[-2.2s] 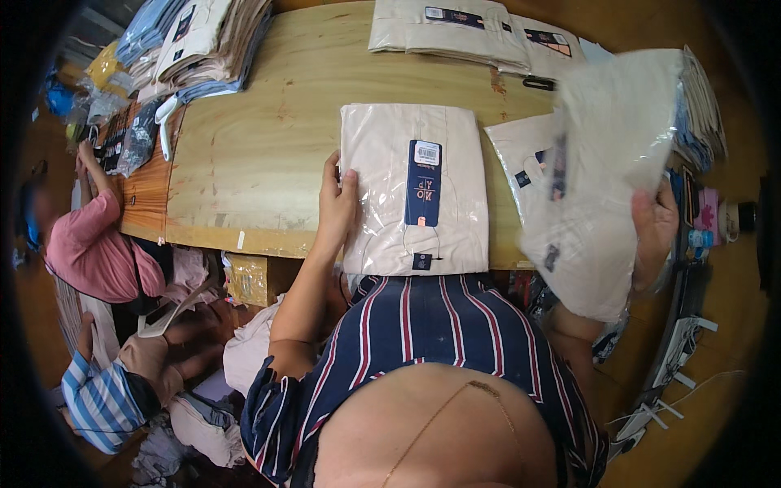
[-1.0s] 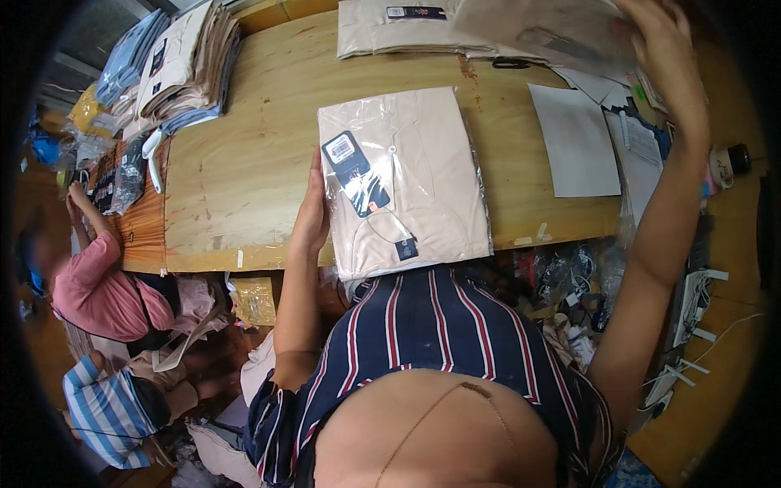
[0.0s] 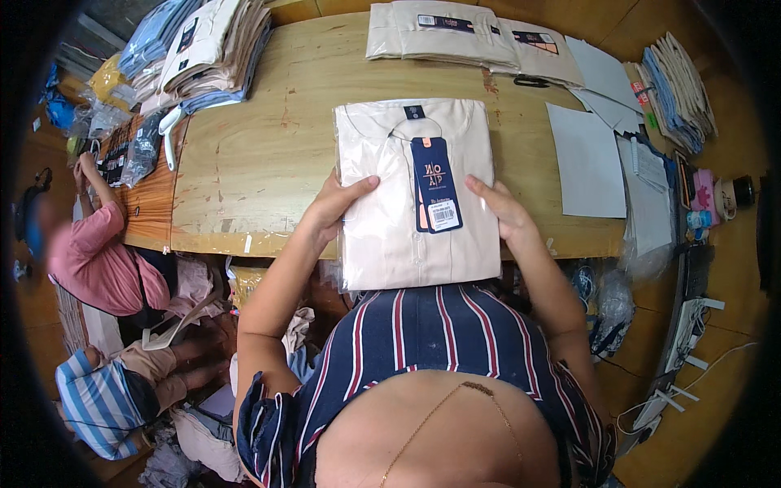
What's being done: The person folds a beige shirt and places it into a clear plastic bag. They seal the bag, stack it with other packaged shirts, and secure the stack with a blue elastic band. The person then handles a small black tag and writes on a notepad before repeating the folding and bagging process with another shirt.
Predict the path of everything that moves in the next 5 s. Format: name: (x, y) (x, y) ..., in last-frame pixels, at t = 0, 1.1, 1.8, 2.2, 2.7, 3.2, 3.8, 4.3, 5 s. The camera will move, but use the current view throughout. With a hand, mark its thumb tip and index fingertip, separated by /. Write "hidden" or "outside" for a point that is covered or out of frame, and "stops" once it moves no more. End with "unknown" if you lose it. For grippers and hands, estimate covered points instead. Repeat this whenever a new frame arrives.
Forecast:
stack of bagged beige shirts: (417, 198) (452, 195) (449, 189) (452, 197) (448, 201) (442, 206) (430, 172) (447, 192) (447, 192)
beige shirt in clear bag: (417, 193) (451, 192) (449, 188) (452, 196) (448, 201) (442, 207) (428, 169) (447, 191) (447, 191)
blue fabric band: hidden hidden hidden hidden hidden hidden hidden (650, 72) (480, 93)
left hand: (376, 176)/(359, 163) (416, 174)/(399, 169) (535, 272)/(546, 263) (539, 282)/(545, 275) (544, 284)/(546, 279) (518, 283)/(518, 278) (533, 264)/(534, 246) (557, 130)/(565, 107) (499, 88)/(484, 103)
right hand: (470, 176)/(463, 169) (500, 189)/(503, 176) (386, 139)/(411, 131) (389, 141)/(416, 130) (390, 139)/(416, 128) (387, 146)/(407, 137) (629, 135)/(628, 132) (659, 84)/(653, 79) (505, 100)/(492, 77)

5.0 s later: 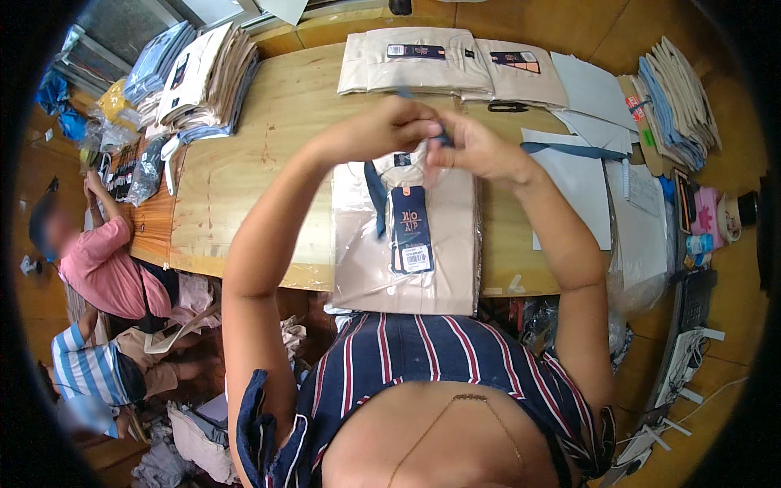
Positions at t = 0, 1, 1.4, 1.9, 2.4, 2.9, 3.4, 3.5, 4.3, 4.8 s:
stack of bagged beige shirts: (405, 234) (405, 234) (405, 234) (408, 146) (382, 214) (370, 233) stops
beige shirt in clear bag: (405, 234) (405, 234) (405, 234) (418, 168) (381, 214) (370, 233) stops
blue fabric band: (415, 134) (341, 234) (342, 239) (323, 177) (311, 211) (302, 239) (303, 247) (302, 248) (371, 221) (368, 218)
left hand: (433, 128)/(422, 144) (355, 215)/(357, 221) (342, 210)/(358, 222) (358, 222)/(322, 184) (341, 235)/(315, 201) (282, 240)/(288, 259) (268, 246)/(245, 223) (257, 245)/(234, 227) (477, 231)/(468, 223) (462, 242)/(458, 238)
right hand: (440, 141)/(433, 114) (481, 180)/(476, 187) (502, 200)/(481, 220) (468, 222)/(485, 173) (430, 240)/(433, 208) (483, 240)/(480, 242) (496, 191)/(496, 199) (491, 189)/(490, 198) (480, 228)/(478, 228) (475, 221)/(469, 213)

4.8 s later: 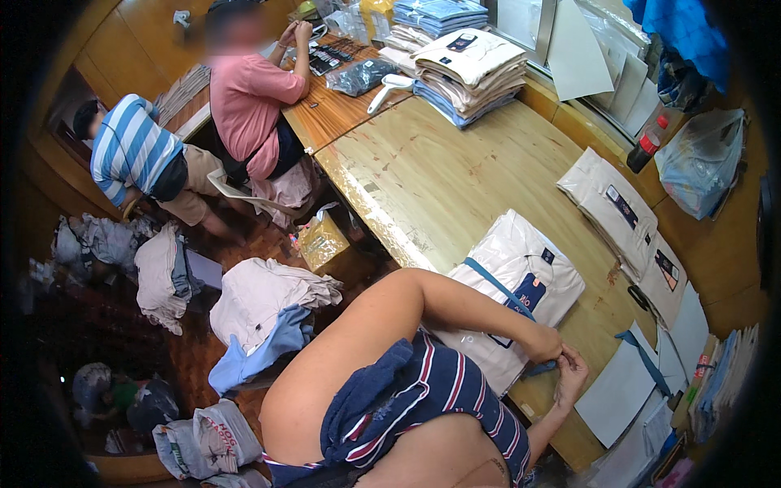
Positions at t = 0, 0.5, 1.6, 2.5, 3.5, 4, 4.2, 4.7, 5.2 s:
stack of bagged beige shirts: (510, 293) (510, 293) (510, 293) (507, 272) (468, 254) (444, 230) (445, 226) (460, 238) (442, 234)
beige shirt in clear bag: (510, 293) (510, 293) (510, 293) (485, 261) hidden hidden hidden hidden hidden
blue fabric band: (500, 285) (491, 278) (545, 319) (514, 264) (460, 203) (451, 214) (451, 215) (472, 204) (433, 199)
left hand: (540, 360)/(539, 354) (554, 347)/(559, 352) (530, 316)/(541, 313) (437, 186)/(437, 219) (461, 218)/(468, 215) (426, 187)/(431, 196) (415, 191)/(421, 200) (460, 210)/(465, 213) (433, 210)/(437, 207)
right hand: (561, 354)/(563, 345) (546, 381)/(547, 378) (563, 348)/(562, 337) (575, 275)/(573, 299) (467, 234)/(482, 241) (515, 222)/(506, 240) (524, 229)/(517, 247) (475, 237)/(493, 248) (435, 217)/(454, 226)

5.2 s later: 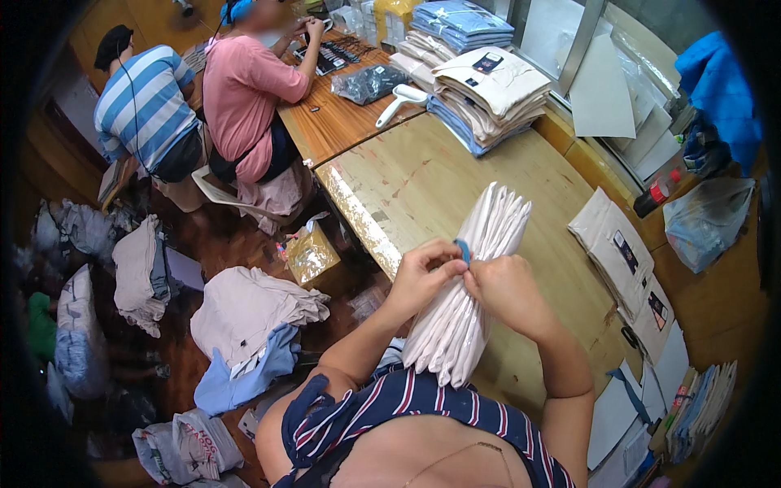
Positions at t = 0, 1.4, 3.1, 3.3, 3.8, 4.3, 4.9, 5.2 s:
stack of bagged beige shirts: (467, 288) (473, 281) (506, 310) (520, 313) stops
beige shirt in clear bag: hidden hidden (510, 310) (526, 312) stops
blue fabric band: (464, 254) (487, 267) (535, 308) (536, 304) (520, 319) stops
left hand: (462, 265)/(466, 261) (484, 262)/(488, 262) (501, 310)/(500, 296) (459, 293)/(459, 276) (312, 137)/(313, 135) (319, 117)/(317, 116) (330, 133)/(329, 126) (335, 143)/(338, 138)
right hand: (466, 275)/(483, 283) (509, 295)/(510, 280) (569, 333)/(567, 328) (574, 357)/(574, 347) (619, 358)/(629, 350) (537, 266)/(543, 256) (337, 130)/(337, 119) (338, 143)/(339, 130)

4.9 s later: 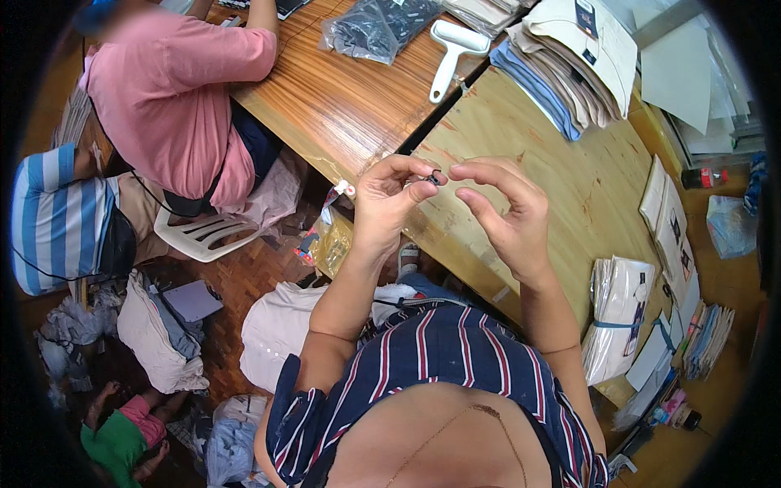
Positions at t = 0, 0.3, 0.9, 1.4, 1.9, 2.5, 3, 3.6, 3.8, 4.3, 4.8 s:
small black tag with string: (434, 177) (490, 244) (567, 307) (570, 301) (578, 285) (591, 245) (571, 252) (561, 302) (566, 304) (576, 305) (578, 301)
left hand: (434, 186)/(426, 169) (469, 223)/(467, 207) (524, 286)/(522, 260) (522, 284)/(527, 268) (526, 275)/(531, 262) (519, 276)/(519, 239) (518, 279)/(517, 229) (530, 270)/(509, 216) (533, 271)/(513, 216) (539, 275)/(524, 232) (538, 272)/(523, 234)
right hand: (464, 194)/(461, 172) (486, 234)/(488, 212) (543, 282)/(540, 260) (556, 271)/(529, 261) (565, 253)/(542, 244) (577, 218)/(564, 216) (553, 223)/(540, 219) (538, 281)/(549, 274) (537, 282)/(550, 278) (536, 278)/(550, 275) (536, 276)/(551, 271)

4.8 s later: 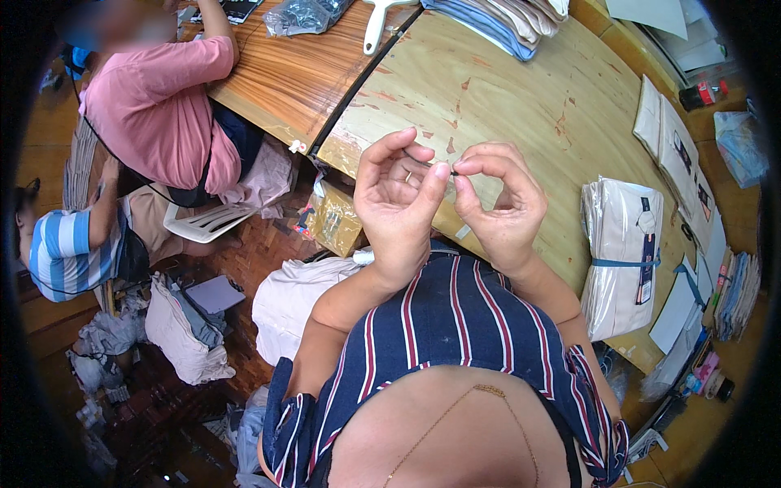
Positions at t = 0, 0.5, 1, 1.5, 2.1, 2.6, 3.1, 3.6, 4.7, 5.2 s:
small black tag with string: (453, 172) (456, 177) (457, 176) (458, 184) (464, 191) (466, 187) (462, 185) (444, 199) (433, 163) (433, 168)
left hand: (444, 170)/(406, 127) (450, 176)/(415, 133) (451, 178)/(432, 139) (451, 188)/(442, 194) (456, 196)/(444, 205) (459, 191)/(449, 202) (458, 180)/(456, 198) (449, 190)/(462, 175) (422, 172)/(420, 151) (428, 180)/(418, 149)
right hand: (455, 182)/(465, 169) (457, 187)/(469, 178) (460, 189)/(469, 179) (467, 190)/(473, 178) (474, 198)/(479, 193) (476, 198)/(481, 192) (476, 187)/(474, 179) (547, 113)/(542, 114) (581, 137)/(578, 132) (524, 144)/(519, 139)

